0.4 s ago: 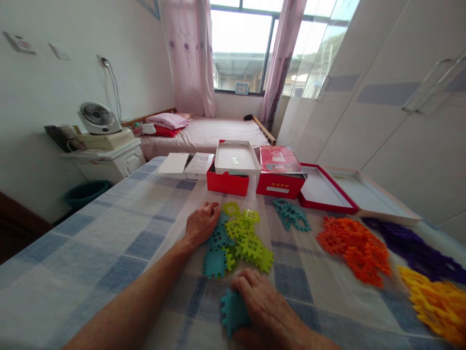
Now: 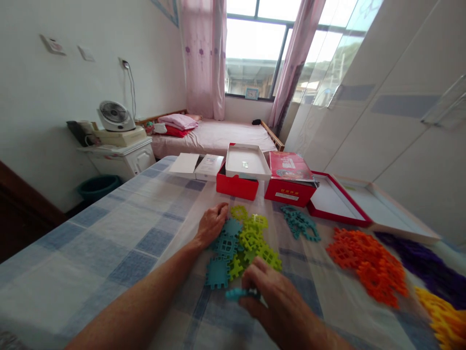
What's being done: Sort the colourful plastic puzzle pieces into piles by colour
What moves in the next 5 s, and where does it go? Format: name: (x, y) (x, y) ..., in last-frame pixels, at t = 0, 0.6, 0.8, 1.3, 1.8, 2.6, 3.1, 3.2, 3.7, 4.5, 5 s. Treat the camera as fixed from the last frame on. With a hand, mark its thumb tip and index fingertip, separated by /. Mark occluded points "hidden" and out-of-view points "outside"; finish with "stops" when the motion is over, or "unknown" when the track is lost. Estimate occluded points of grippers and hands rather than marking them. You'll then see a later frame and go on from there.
teal square puzzle piece: (241, 293) (230, 230) (226, 231) (223, 229) (232, 213) (304, 228) (304, 228) (304, 228) hidden hidden hidden
teal square puzzle piece: hidden hidden hidden hidden (222, 237) (222, 237) (226, 226) (238, 211) (304, 227) stops
teal square puzzle piece: (217, 273) (217, 273) (217, 273) (217, 273) (217, 273) (217, 273) (217, 273) (217, 273) (202, 289) (253, 275) (293, 211)
teal lattice puzzle piece: (226, 245) (226, 245) (226, 245) (223, 237) (233, 220) hidden hidden hidden hidden hidden hidden
teal triangular puzzle piece: hidden hidden hidden hidden hidden (240, 243) (240, 243) (240, 243) (240, 243) (251, 255) (293, 209)
left hand: (229, 206)/(232, 207) (216, 198)/(222, 198) (211, 195)/(221, 196) (208, 193)/(221, 195) (207, 192)/(223, 197) (211, 194)/(224, 201) (212, 195)/(225, 202) (212, 195)/(226, 202) (212, 195)/(226, 202) (230, 204)/(237, 212) (232, 207)/(237, 210)
right hand: (247, 301)/(244, 294) (225, 245)/(227, 238) (223, 245)/(224, 226) (218, 254)/(222, 222) (236, 225)/(237, 210) (256, 228)/(253, 221) (234, 227)/(231, 222) (241, 222)/(238, 216) (218, 286)/(209, 278) (263, 273)/(256, 266) (305, 208)/(306, 200)

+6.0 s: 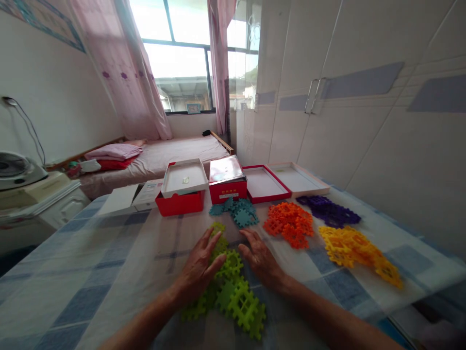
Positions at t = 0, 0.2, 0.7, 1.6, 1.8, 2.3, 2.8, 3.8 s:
pile of green puzzle pieces: (226, 282) (228, 282) (238, 267) (243, 260) stops
left hand: (222, 259)/(221, 234) (200, 321)/(205, 255) (231, 281)/(227, 242) (224, 238)/(228, 232) stops
right hand: (243, 246)/(240, 231) (255, 315)/(241, 255) (266, 298)/(255, 261) (262, 277)/(254, 255) (264, 272)/(255, 255) (260, 296)/(256, 257) stops

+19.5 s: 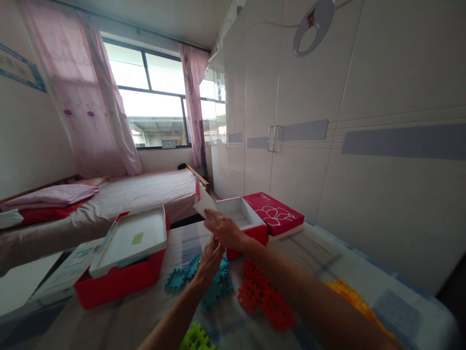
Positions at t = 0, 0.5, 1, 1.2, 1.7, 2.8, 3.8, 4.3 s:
handful of orange puzzle pieces: (255, 277) (255, 277) (255, 277) (252, 280) (255, 270) (229, 227) stops
handful of orange puzzle pieces: hidden hidden (258, 297) (258, 297) (258, 297) (246, 273) (256, 230) (233, 227)
right hand: (205, 222)/(205, 212) (219, 233)/(215, 239) (261, 278)/(260, 247) (257, 284)/(254, 255) (262, 267)/(255, 259) (243, 280)/(245, 257) (251, 233)/(253, 225) (250, 252)/(253, 248)

